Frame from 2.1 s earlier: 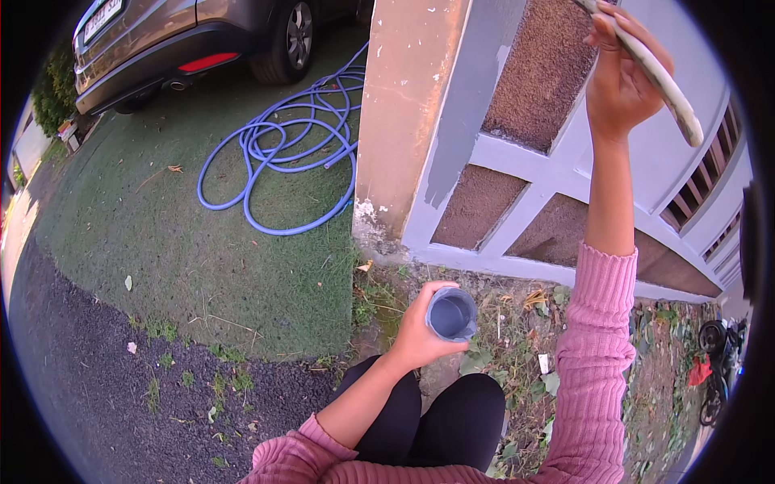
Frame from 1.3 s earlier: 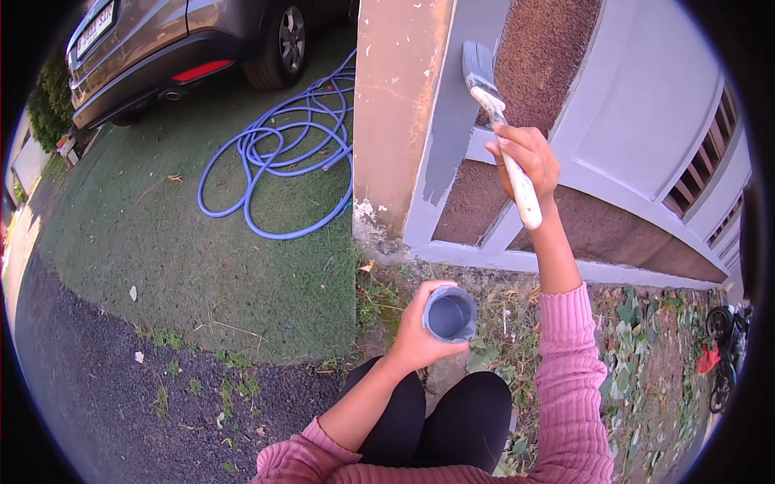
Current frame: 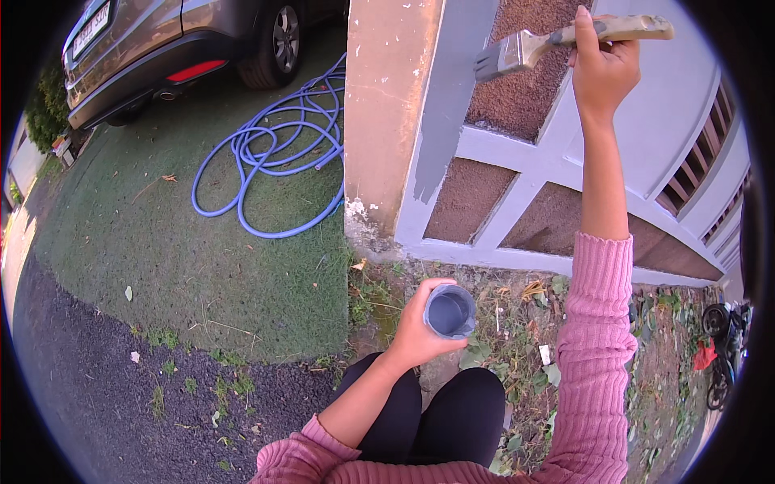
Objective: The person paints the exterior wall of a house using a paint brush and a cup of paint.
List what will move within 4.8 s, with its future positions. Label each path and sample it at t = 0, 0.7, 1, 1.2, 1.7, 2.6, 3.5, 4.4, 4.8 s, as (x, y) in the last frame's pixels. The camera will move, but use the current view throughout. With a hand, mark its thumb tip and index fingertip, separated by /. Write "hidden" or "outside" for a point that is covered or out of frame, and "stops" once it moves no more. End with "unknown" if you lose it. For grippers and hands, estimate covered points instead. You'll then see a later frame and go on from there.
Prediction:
paint brush with white handle: (563, 38) (553, 18) (554, 5) outside (544, 14) (541, 35) (454, 193) (430, 255) (437, 256)
plastic cup of gray paint: (449, 311) (451, 309) (452, 308) (454, 309) (453, 310) (447, 312) hidden (434, 326) (437, 327)
right hand: (583, 12)/(592, 22) outside outside outside outside (564, 9)/(571, 11) (444, 220)/(456, 222) (426, 276)/(434, 276) (432, 266)/(437, 263)

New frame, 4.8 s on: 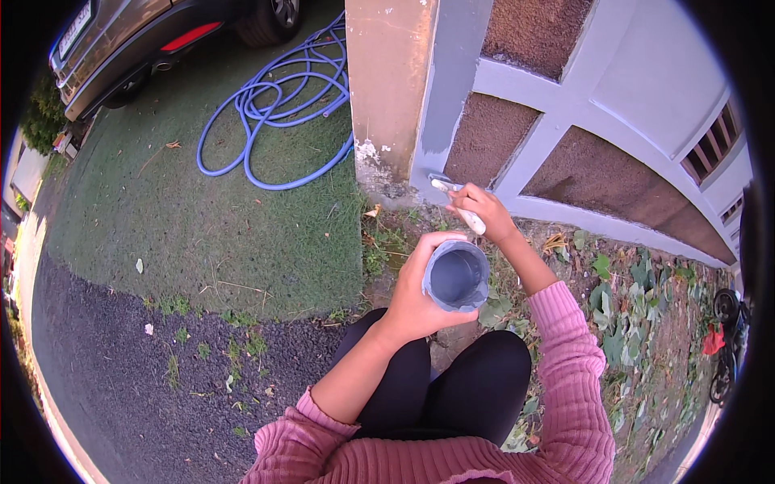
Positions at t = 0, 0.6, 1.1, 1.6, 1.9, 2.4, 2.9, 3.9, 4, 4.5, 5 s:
paint brush with white handle: (455, 200) (521, 119) (466, 145) (452, 212) (468, 153) (510, 110) (481, 139) (470, 124) (473, 115) (489, 77) (500, 89)
plastic cup of gray paint: (457, 276) (458, 276) (459, 276) (461, 280) (464, 278) (465, 277) (466, 278) (471, 278) (470, 277) (473, 277) hidden
left hand: (476, 310)/(460, 239) (477, 308)/(461, 239) (479, 308)/(462, 238) (481, 315)/(462, 242) (482, 312)/(466, 242) (482, 309)/(467, 240) (486, 314)/(468, 242) (485, 311)/(472, 242) stops
right hand: (450, 211)/(455, 207) (505, 140)/(525, 134) (461, 174)/(473, 174) (447, 222)/(455, 215) (462, 161)/(471, 154) (498, 116)/(515, 113) (474, 164)/(485, 164) (464, 118)/(475, 121) (468, 105)/(478, 111) (488, 59)/(498, 70) (512, 65)/(523, 73)

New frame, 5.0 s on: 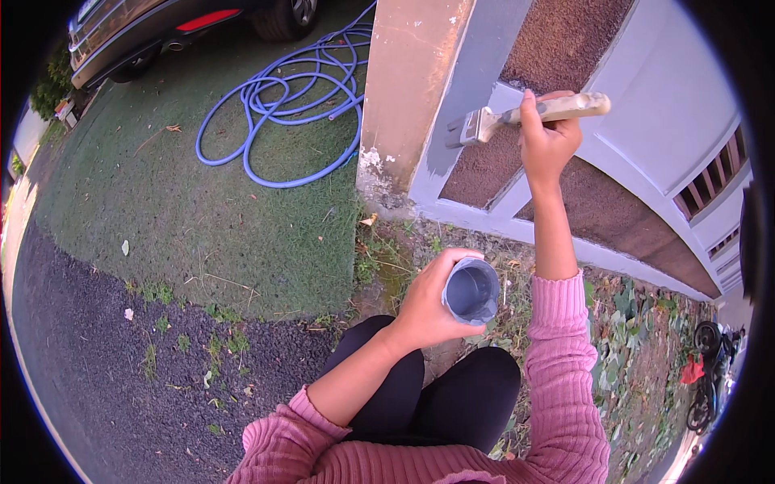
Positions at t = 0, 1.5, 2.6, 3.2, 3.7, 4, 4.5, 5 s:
paint brush with white handle: (517, 115) (498, 133) (595, 10) (504, 127) (450, 232) (451, 196) (444, 216) (472, 194)
plastic cup of gray paint: hidden (463, 298) hidden (464, 302) (473, 315) (478, 320) (471, 320) (469, 322)
right hand: (532, 94)/(541, 103) (487, 154)/(498, 160) (589, 12)/(600, 7) (492, 155)/(502, 154) (445, 240)/(452, 235) (445, 202)/(452, 199) (438, 223)/(443, 217) (467, 207)/(469, 200)

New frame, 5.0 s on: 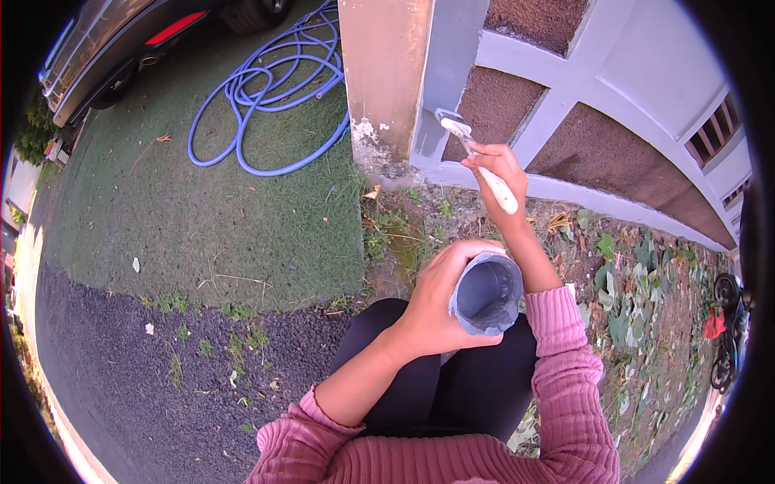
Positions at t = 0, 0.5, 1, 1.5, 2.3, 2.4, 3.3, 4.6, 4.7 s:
paint brush with white handle: (473, 152) (467, 161) (442, 196) (447, 174) (469, 154) (462, 162) (465, 169) (455, 184) (456, 188)
right hand: (470, 166)/(472, 159) (463, 190)/(464, 178) (437, 210)/(445, 206) (442, 184)/(447, 178) (458, 184)/(465, 178) (454, 190)/(461, 187) (460, 201)/(473, 201) (457, 215)/(466, 213) (457, 217)/(466, 215)

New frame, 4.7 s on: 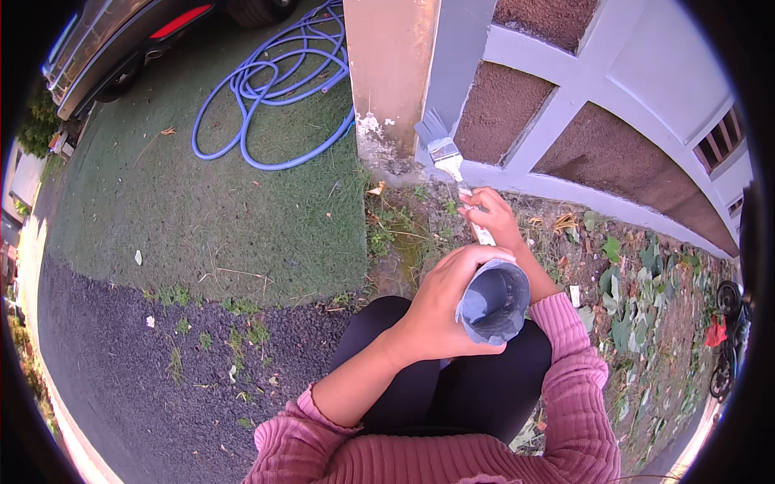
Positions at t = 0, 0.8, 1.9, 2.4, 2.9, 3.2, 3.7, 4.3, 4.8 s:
paint brush with white handle: (461, 185) (459, 197) (459, 193) (456, 197) (474, 163) (490, 120) (520, 85) (517, 40) (535, 36)
right hand: (462, 216)/(471, 213) (461, 224)/(469, 222) (465, 221)/(471, 218) (463, 224)/(463, 221) (469, 171)/(479, 166) (483, 125)/(497, 123) (525, 66)/(539, 75) (519, 19)/(533, 32) (540, 16)/(554, 26)

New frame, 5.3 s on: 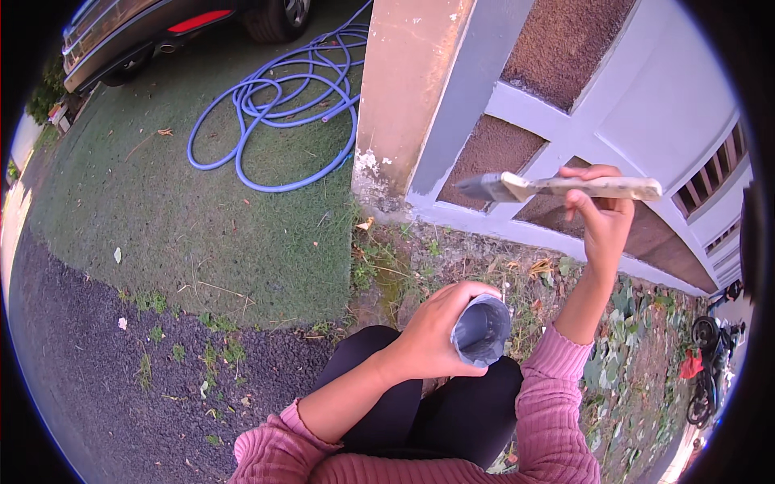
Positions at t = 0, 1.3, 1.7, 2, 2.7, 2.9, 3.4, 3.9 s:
paint brush with white handle: (555, 186) (518, 79) (540, 20) (552, 6) (625, 52) (528, 174) (441, 218) (449, 228)
plastic cup of gray paint: (481, 330) (491, 327) (496, 325) (497, 325) (490, 336) (479, 335) (478, 336) (471, 331)
left hand: (485, 367)/(494, 299) (494, 359)/(502, 293) (497, 359)/(507, 293) (498, 358)/(509, 292) (491, 371)/(504, 303) (484, 370)/(492, 301) (483, 371)/(490, 299) (480, 369)/(484, 295)
right hand: (567, 190)/(581, 172) (529, 53)/(538, 54) outside outside (682, 58)/(679, 57) (553, 163)/(556, 155) (438, 227)/(440, 221) (446, 238)/(450, 230)

